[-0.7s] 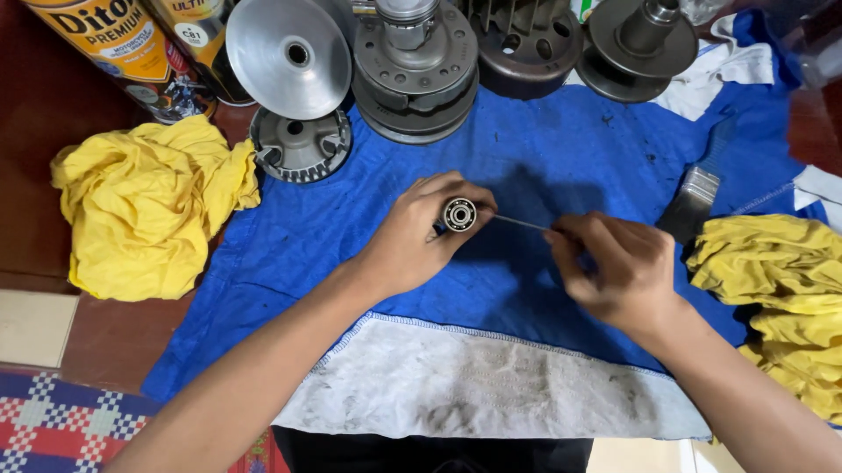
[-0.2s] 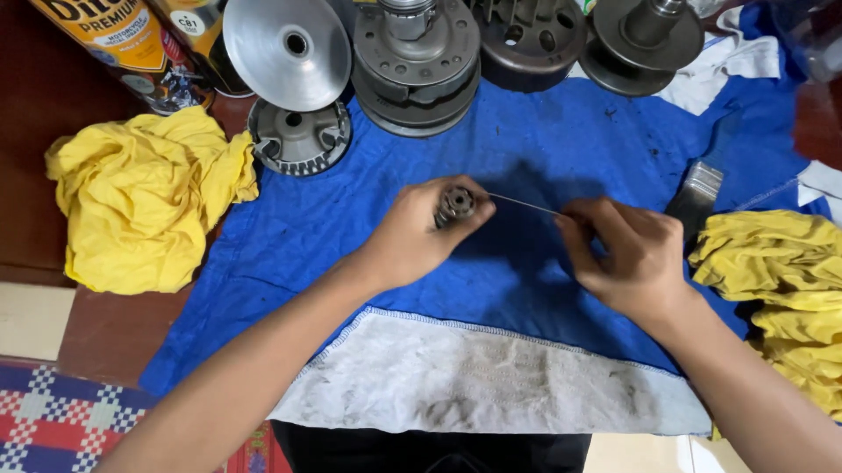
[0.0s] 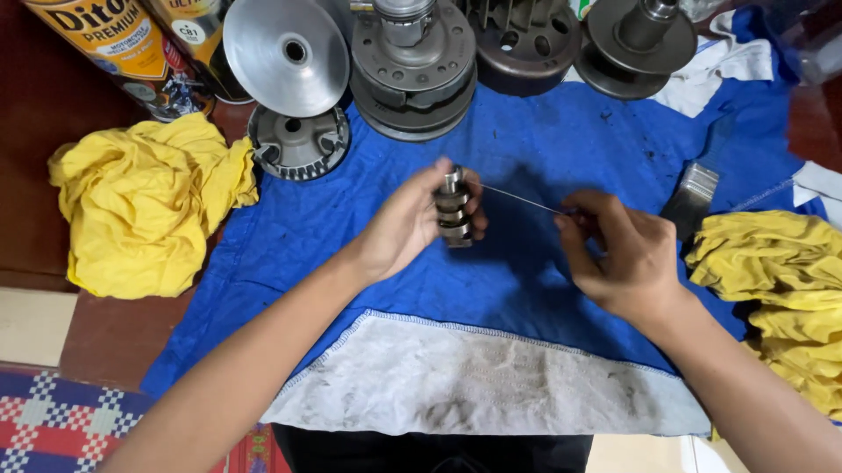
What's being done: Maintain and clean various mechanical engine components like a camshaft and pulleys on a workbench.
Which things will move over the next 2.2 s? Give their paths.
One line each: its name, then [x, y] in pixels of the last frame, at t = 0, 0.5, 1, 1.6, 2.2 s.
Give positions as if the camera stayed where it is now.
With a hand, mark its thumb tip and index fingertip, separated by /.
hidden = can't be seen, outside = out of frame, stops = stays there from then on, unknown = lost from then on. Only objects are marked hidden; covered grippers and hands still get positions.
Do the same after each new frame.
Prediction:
steel camshaft with bearing: [454, 208] [459, 201] [467, 206] [466, 208] [492, 167]
thin metal pick tool: [534, 204] [523, 212] [530, 203] [529, 207] [549, 145]
left hand: [441, 156]/[481, 180] [413, 135]/[490, 170] [434, 145]/[500, 179] [441, 147]/[502, 179] [475, 83]/[525, 151]
right hand: [562, 214]/[566, 202] [542, 217]/[550, 205] [556, 212]/[564, 201] [554, 211]/[563, 204] [571, 153]/[571, 142]

